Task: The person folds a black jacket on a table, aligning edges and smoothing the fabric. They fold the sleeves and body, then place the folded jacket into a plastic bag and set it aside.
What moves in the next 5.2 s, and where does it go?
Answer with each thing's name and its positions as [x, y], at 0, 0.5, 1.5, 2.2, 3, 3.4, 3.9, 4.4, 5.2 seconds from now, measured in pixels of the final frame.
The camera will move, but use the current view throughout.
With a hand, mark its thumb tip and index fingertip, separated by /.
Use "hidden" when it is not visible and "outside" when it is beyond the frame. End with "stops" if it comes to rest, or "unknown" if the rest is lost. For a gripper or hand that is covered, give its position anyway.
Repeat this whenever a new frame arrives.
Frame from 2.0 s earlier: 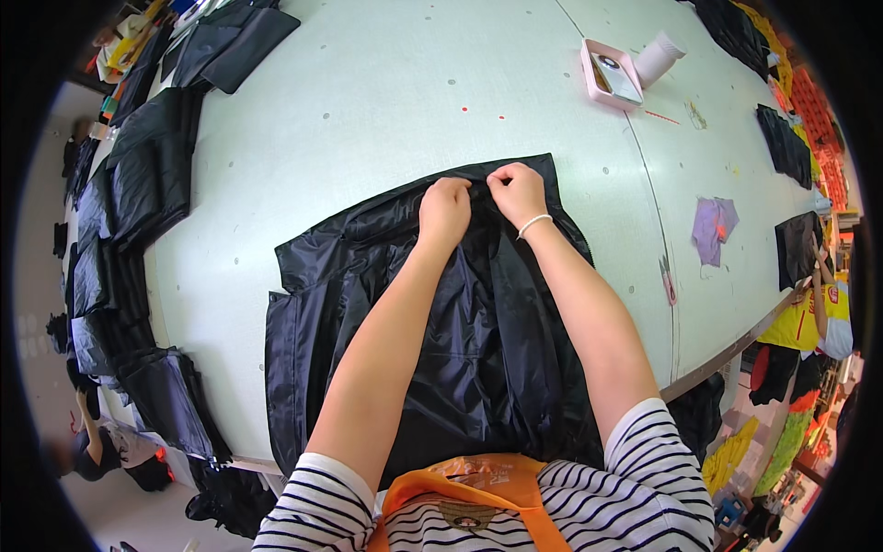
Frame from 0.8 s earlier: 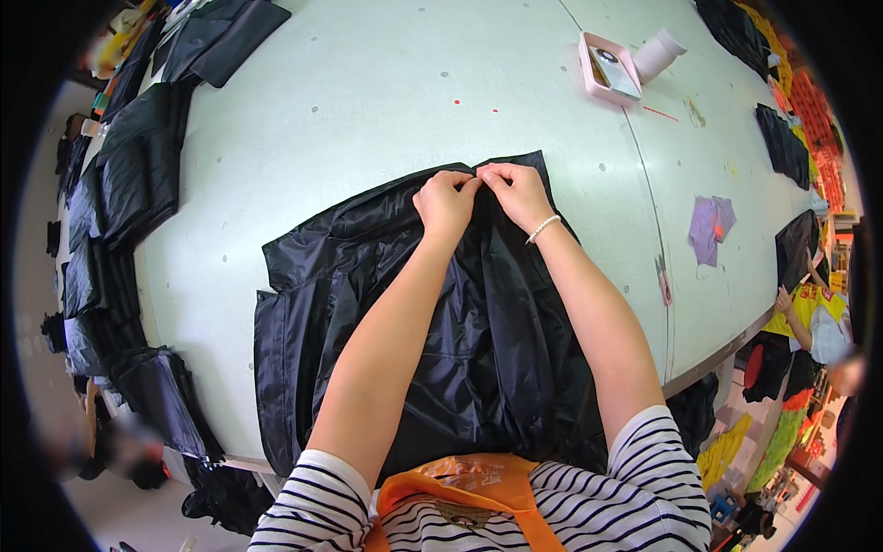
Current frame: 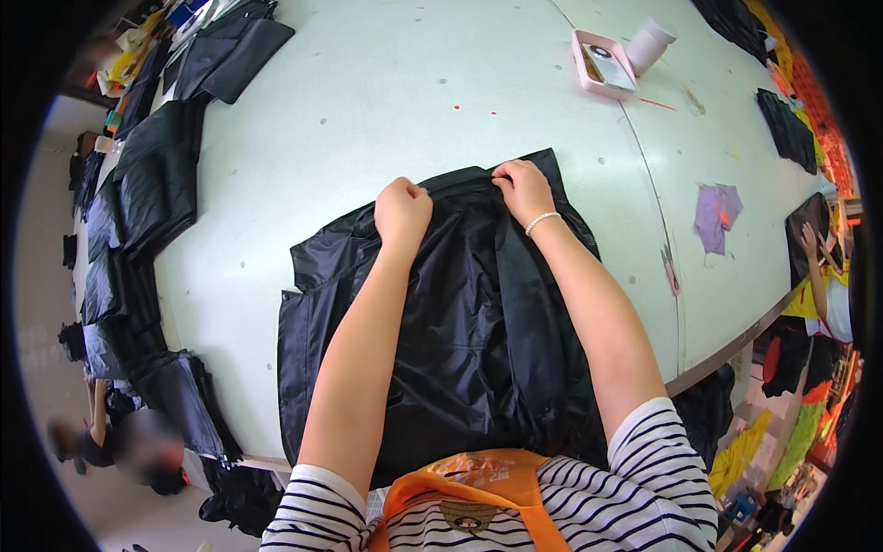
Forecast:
black jacket: [448, 324] [438, 329] [438, 351] [336, 422] [322, 410] [324, 417] [323, 424] [324, 415] [330, 423]
pink thread snips: [671, 272] [671, 272] [645, 298] [237, 397] [226, 364] [214, 387] [211, 400] [210, 393] [225, 393]
left hand: [418, 190]/[414, 196] [349, 228]/[347, 231] [328, 292]/[325, 286] [281, 348]/[285, 335] [276, 342]/[274, 334] [278, 347]/[275, 340] [280, 353]/[275, 348] stops
right hand: [496, 179]/[498, 177] [502, 177]/[505, 175] [659, 262]/[661, 253] [277, 348]/[264, 334] [296, 320]/[284, 303] [285, 344]/[285, 321] [273, 361]/[272, 346] [276, 360]/[272, 343] [281, 362]/[277, 345]

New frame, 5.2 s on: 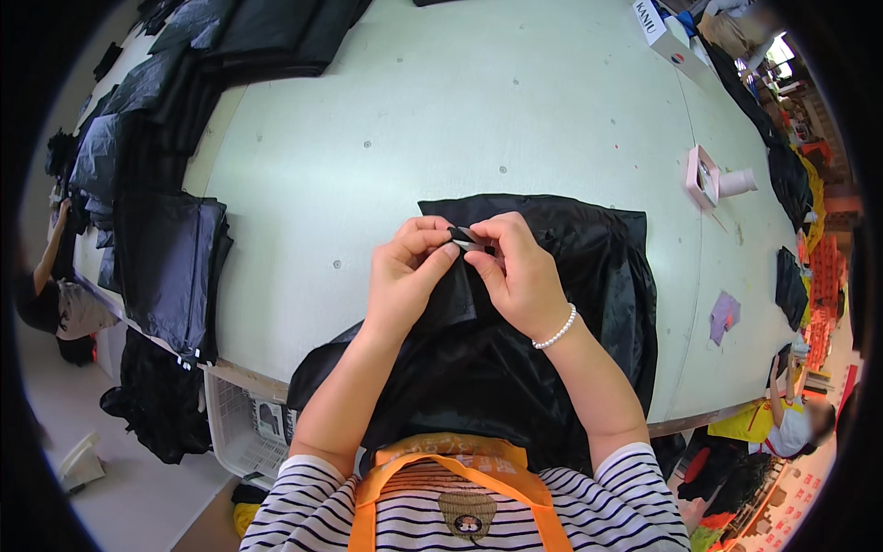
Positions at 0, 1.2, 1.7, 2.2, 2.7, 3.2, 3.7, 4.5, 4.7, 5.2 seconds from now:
black jacket: [483, 345] [487, 338] [491, 350] [503, 351] [557, 347] [536, 323] [609, 325] [611, 336] [608, 337] [617, 335]
pink thread snips: [476, 244] [524, 257] [483, 261] [498, 263] [499, 276] [608, 273] [658, 272] [628, 309] [653, 289] [662, 286]
left hand: [450, 249]/[456, 241] [455, 262]/[458, 252] [456, 262]/[463, 251] [459, 265]/[465, 256] [458, 270]/[464, 261] [558, 261]/[567, 220] [658, 241]/[644, 243] [621, 266]/[612, 249] [616, 255]/[613, 245] [619, 252]/[625, 251]
right hand: [468, 255]/[481, 235] [498, 248]/[506, 247] [475, 268]/[487, 255] [485, 267]/[497, 257] [501, 283]/[513, 272] [641, 268]/[637, 280] [650, 271]/[650, 255] [621, 299]/[628, 277] [643, 286]/[645, 277] [647, 277]/[655, 270]

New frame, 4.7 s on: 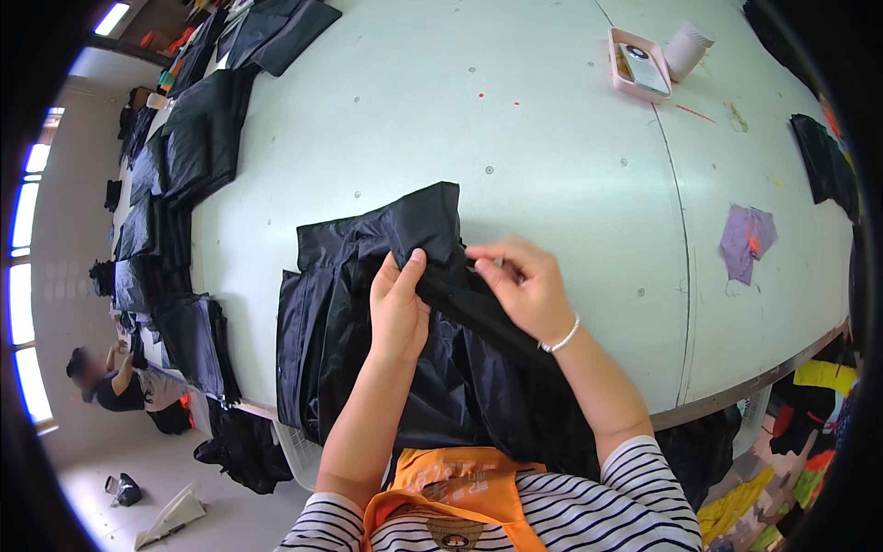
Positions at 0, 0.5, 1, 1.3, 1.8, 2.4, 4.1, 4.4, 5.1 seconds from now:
black jacket: [439, 345] [443, 343] [447, 341] [447, 342] [448, 342] [352, 387] hidden [317, 389] [392, 258]
pink thread snips: [502, 266] [512, 258] [511, 262] [497, 250] [493, 245] [378, 481] hidden hidden hidden
right hand: [481, 267]/[477, 256] [480, 255]/[483, 244] [498, 263]/[506, 249] [485, 261]/[494, 243] [480, 246]/[488, 233] [366, 484]/[345, 457] unknown

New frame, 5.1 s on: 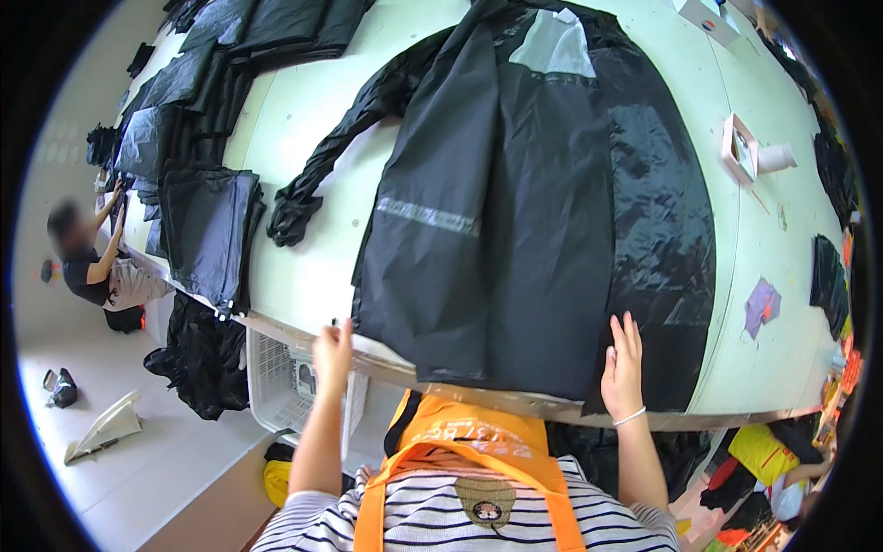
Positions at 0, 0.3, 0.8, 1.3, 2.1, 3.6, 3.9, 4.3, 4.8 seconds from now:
black jacket: [531, 207] [517, 233] [546, 241] [558, 283] [534, 246] [476, 263] stops
pink thread snips: hidden hidden hidden [590, 385] hidden [333, 324] [358, 329] stops
left hand: [349, 323]/[338, 334] [372, 311]/[387, 311] [499, 431]/[505, 427] [528, 413]/[528, 422] [300, 223]/[300, 222] [321, 306]/[308, 302] [324, 299]/[320, 296] [310, 288]/[317, 297] [328, 301]/[332, 309]
right hand: [613, 351]/[616, 320] [589, 369]/[599, 340] [598, 355]/[593, 341] [569, 375]/[564, 378] [570, 433]/[567, 432] [332, 333]/[333, 319] [336, 323]/[340, 309] [338, 314]/[340, 298] [343, 318]/[342, 315]

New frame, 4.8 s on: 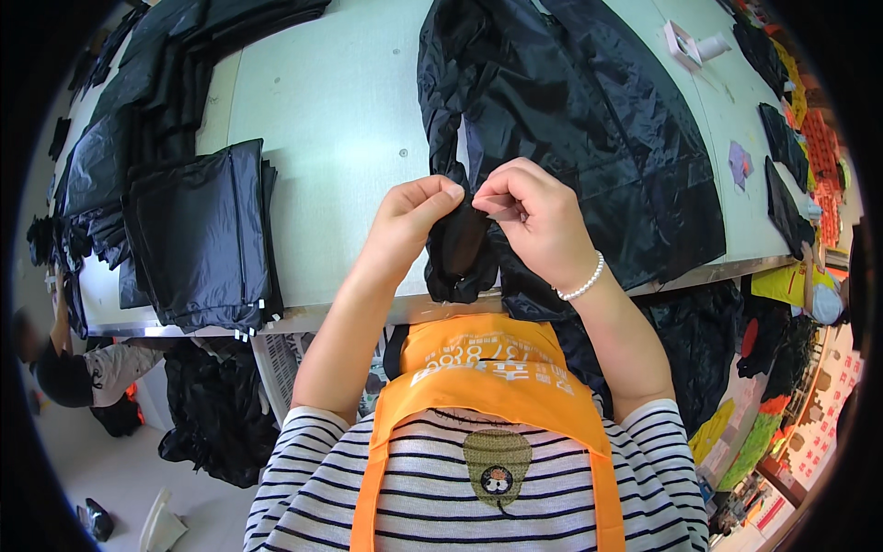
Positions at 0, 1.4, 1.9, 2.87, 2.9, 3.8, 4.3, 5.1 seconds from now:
black jacket: [577, 135] [579, 138] [579, 133] [592, 147] [595, 150] [610, 165] [619, 184] [656, 198]
pink thread snips: [513, 208] [546, 206] [560, 228] [581, 265] [581, 261] [690, 261] [689, 268] [687, 283]
left hand: [458, 194]/[462, 204] [478, 227]/[478, 212] [502, 242]/[460, 184] [460, 243]/[449, 238] [456, 242]/[444, 237] [572, 272]/[578, 239] [612, 279]/[598, 296] [670, 275]/[666, 271]
right hand: [485, 206]/[491, 197] [505, 232]/[510, 181] [491, 171]/[497, 175] [547, 251]/[562, 245] [554, 250]/[568, 245] [690, 265]/[694, 246] [644, 284]/[644, 271] [685, 289]/[690, 275]

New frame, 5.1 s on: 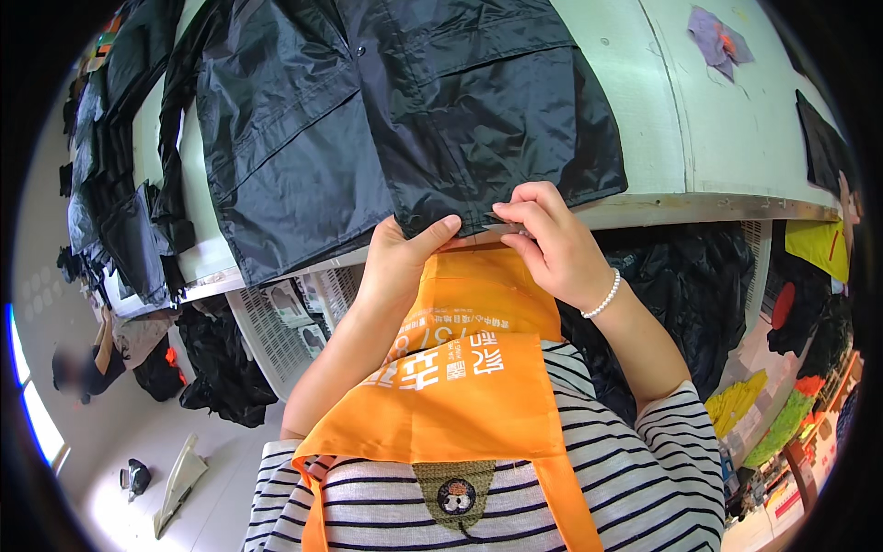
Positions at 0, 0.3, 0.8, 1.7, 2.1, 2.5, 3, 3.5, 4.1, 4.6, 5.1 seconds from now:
black jacket: [393, 103] [396, 102] [397, 99] [396, 99] [394, 88] [355, 63] [295, 51] [292, 64] [337, 39] [339, 40] [348, 28]
pink thread snips: [508, 228] [497, 232] [490, 226] [484, 223] hidden hidden hidden hidden [654, 60] [617, 72] [609, 103]
left hand: [450, 219]/[450, 211] [458, 218]/[453, 212] [463, 216]/[457, 209] [459, 215]/[455, 213] [428, 248]/[408, 245] [411, 183]/[395, 144] [327, 159]/[332, 164] [270, 163]/[269, 172] [558, 57]/[571, 8] [531, 64]/[532, 86] [525, 105]/[522, 83]
right hand: [513, 240]/[507, 214] [508, 240]/[499, 215] [503, 235]/[493, 215] [503, 233]/[493, 218] [540, 173]/[562, 134] [524, 130]/[530, 126] [404, 129]/[395, 121] [486, 131]/[494, 128] [608, 79]/[592, 21] [575, 75]/[568, 72] [578, 105]/[593, 89]

